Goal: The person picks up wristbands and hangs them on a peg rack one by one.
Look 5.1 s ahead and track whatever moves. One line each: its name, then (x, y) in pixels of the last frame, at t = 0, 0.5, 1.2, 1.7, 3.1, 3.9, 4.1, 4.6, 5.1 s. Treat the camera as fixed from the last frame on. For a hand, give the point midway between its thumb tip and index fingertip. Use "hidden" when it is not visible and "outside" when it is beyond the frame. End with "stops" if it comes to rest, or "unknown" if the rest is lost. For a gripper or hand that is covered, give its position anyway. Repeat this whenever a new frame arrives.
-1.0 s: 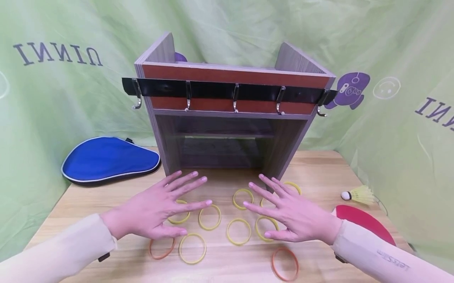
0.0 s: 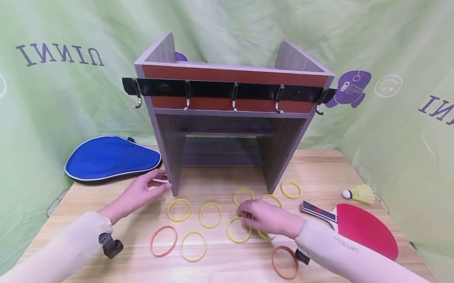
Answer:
yellow wristband: (239, 230) (239, 229) (231, 233) (208, 214) (144, 122) stops
right hand: (242, 220) (244, 220) (236, 222) (217, 208) (160, 134) (165, 158) (172, 185) (191, 230) (197, 237)

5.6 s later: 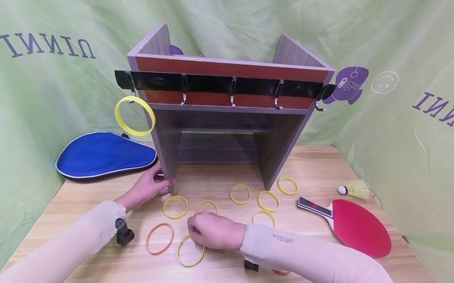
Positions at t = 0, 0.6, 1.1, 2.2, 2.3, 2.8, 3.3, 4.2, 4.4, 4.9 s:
yellow wristband: (191, 251) (190, 254) (189, 232) (185, 120) (185, 115) stops
right hand: (195, 237) (193, 244) (198, 226) (203, 128) (203, 126) (200, 128) (200, 131) (206, 190) (208, 198) (209, 202)

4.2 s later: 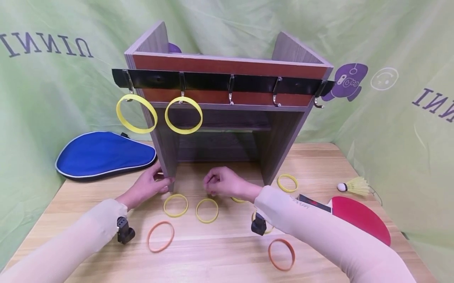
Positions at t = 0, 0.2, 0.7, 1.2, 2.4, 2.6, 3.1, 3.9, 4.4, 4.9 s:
yellow wristband: (207, 211) (207, 211) (207, 211) (207, 213) (208, 197) (209, 186) (223, 145) (227, 112) (225, 117) (229, 116)
right hand: (206, 189) (208, 197) (209, 200) (210, 203) (217, 192) (222, 183) (240, 145) (244, 122) (240, 128) (237, 133)

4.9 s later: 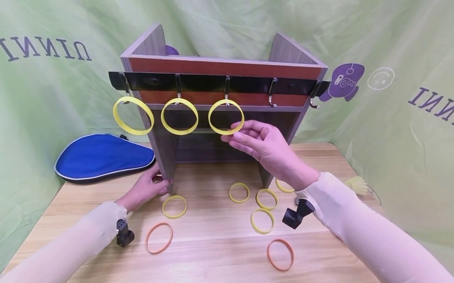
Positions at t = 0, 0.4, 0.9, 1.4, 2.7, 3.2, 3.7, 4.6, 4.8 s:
yellow wristband: (239, 193) (239, 193) (239, 193) (239, 192) (233, 199) (237, 183) (249, 154) (268, 117) (267, 118)
right hand: (233, 133) (232, 156) (242, 180) (246, 187) (240, 192) (247, 178) (263, 151) (282, 122) (281, 123)

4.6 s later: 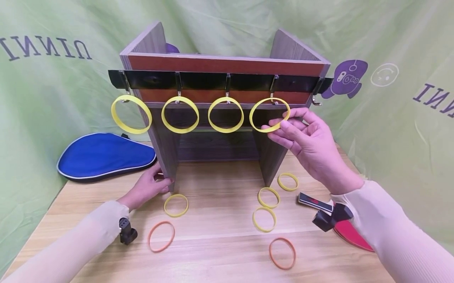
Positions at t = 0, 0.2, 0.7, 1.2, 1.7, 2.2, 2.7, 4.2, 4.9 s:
orange wristband: (282, 253) (282, 253) (282, 253) (282, 253) (282, 253) (282, 253) (282, 255) (292, 168) (317, 110)
right hand: (284, 120) (283, 121) (278, 128) (270, 169) (278, 219) (281, 241) (283, 244) (309, 167) (335, 118)

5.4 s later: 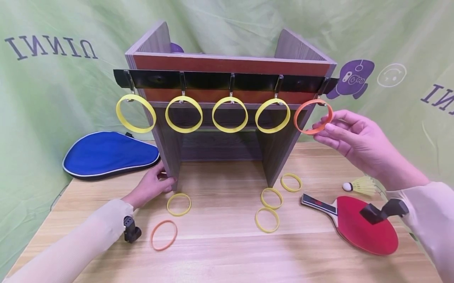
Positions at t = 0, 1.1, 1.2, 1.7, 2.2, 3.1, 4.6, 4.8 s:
yellow wristband: (267, 220) (267, 220) (267, 220) (267, 220) (267, 220) (268, 223) (210, 192) (193, 189)
right hand: (328, 125) (291, 177) (287, 187) (279, 217) (277, 219) (276, 218) (221, 188) (205, 183)

